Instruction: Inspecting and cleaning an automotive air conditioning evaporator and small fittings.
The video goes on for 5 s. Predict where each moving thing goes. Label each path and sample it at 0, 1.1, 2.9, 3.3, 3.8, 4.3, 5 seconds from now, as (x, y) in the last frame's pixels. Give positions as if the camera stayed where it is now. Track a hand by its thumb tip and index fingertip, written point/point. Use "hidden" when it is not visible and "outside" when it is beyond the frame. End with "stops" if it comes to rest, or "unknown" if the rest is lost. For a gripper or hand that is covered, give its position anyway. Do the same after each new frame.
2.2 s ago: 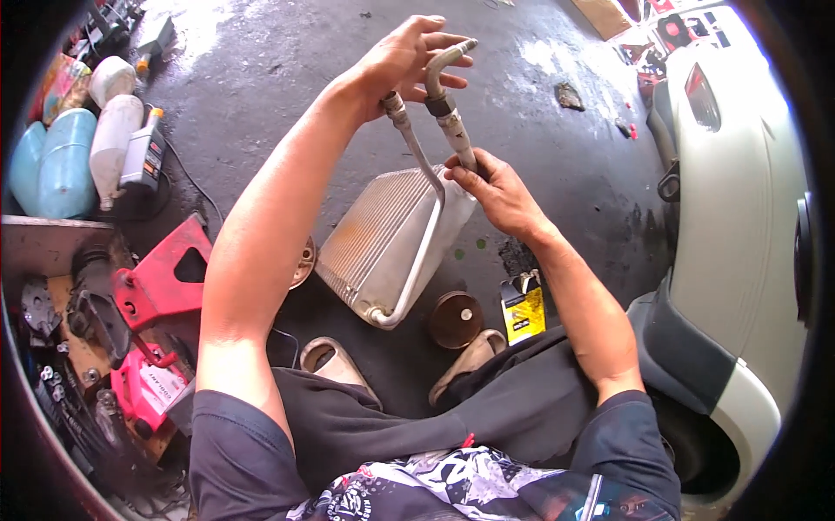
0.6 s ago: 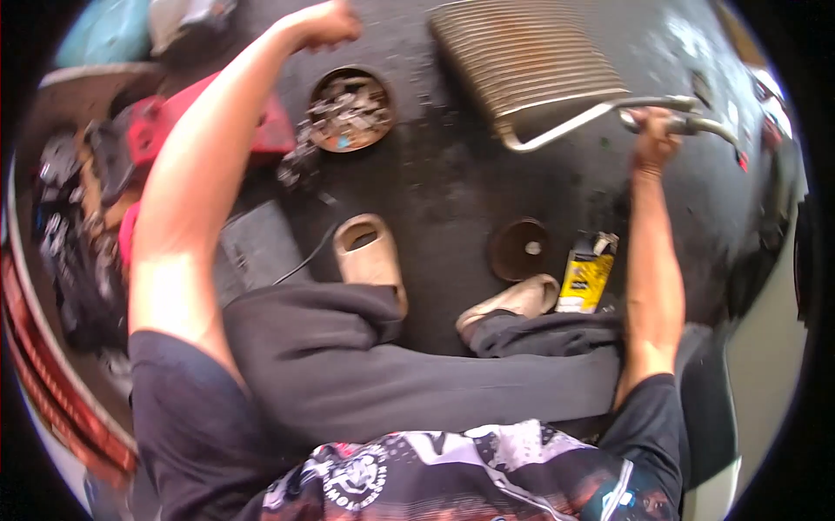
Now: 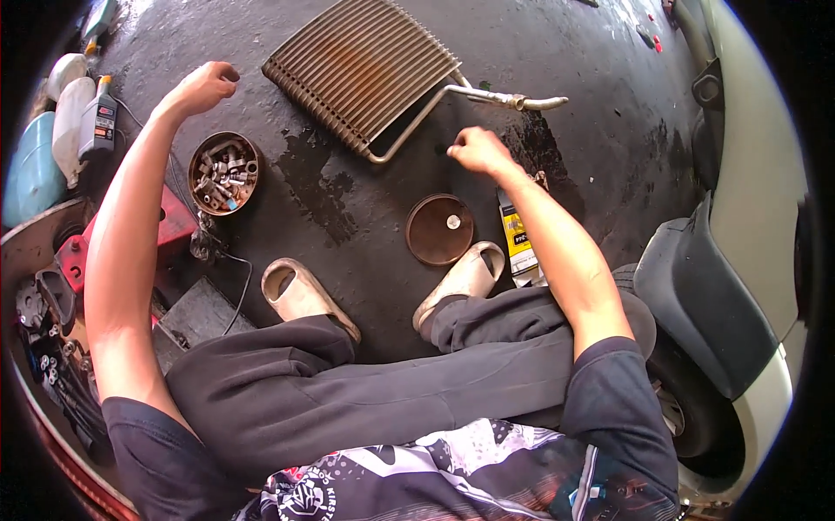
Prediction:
left hand: (229, 86)/(234, 76) (215, 70)/(217, 75) unknown
right hand: (450, 150)/(459, 142) (224, 200)/(210, 186) (198, 134)/(201, 135) (208, 129)/(208, 128) (216, 177)/(215, 175) (157, 188)/(159, 184) unknown

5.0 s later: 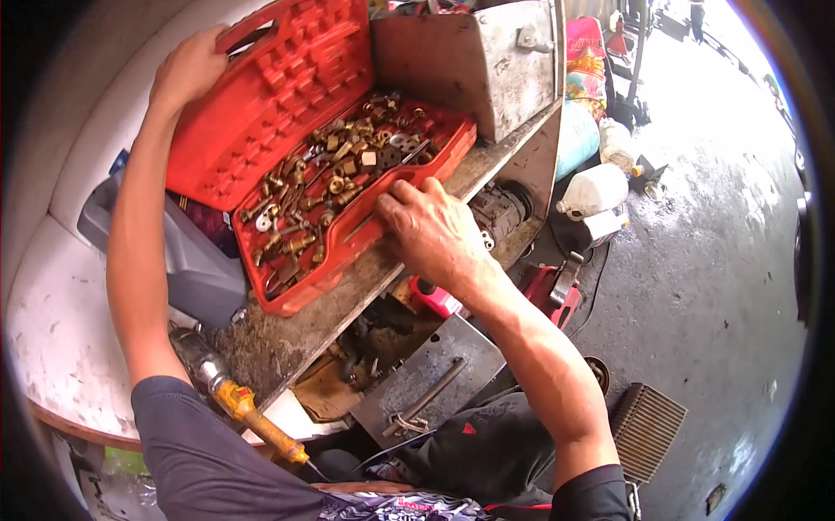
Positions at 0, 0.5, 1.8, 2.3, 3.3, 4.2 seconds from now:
red plastic case of brass fittings: (320, 156) (315, 196) (327, 173) (321, 161) (343, 188) (343, 188)
left hand: (220, 52)/(231, 30) (211, 43)/(206, 47) (210, 36)/(200, 6) (197, 53)/(190, 35) (234, 111)/(238, 96) (268, 155)/(266, 139)
right hand: (400, 224)/(393, 209) (433, 282)/(418, 246) (616, 361)/(625, 341) (605, 359)/(611, 346) (619, 360)/(621, 348) (602, 339)/(604, 322)

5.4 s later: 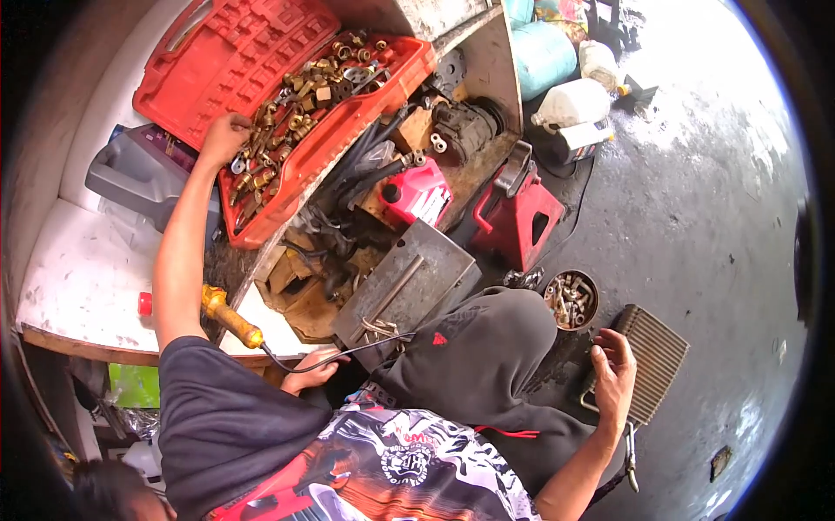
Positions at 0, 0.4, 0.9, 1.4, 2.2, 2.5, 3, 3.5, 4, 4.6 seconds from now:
small brass fitting: (248, 126) (274, 58) (599, 401) (634, 411) (403, 58) hidden hidden hidden hidden hidden
left hand: (248, 130)/(249, 124) (257, 61)/(269, 54) (595, 374)/(603, 373) (635, 398)/(641, 396) (355, 316)/(352, 304) (356, 314)/(352, 303) (361, 321)/(356, 304) (363, 346)/(359, 327) (343, 98)/(331, 88) (251, 165)/(239, 175)
right hand: (595, 348)/(601, 333) (624, 376)/(634, 355) (589, 402)/(630, 374) (621, 420)/(648, 404) (427, 93)/(437, 63) (510, 176)/(507, 152) (585, 316)/(589, 299) (589, 361)/(596, 348) (620, 377)/(631, 351) (612, 397)/(626, 372)

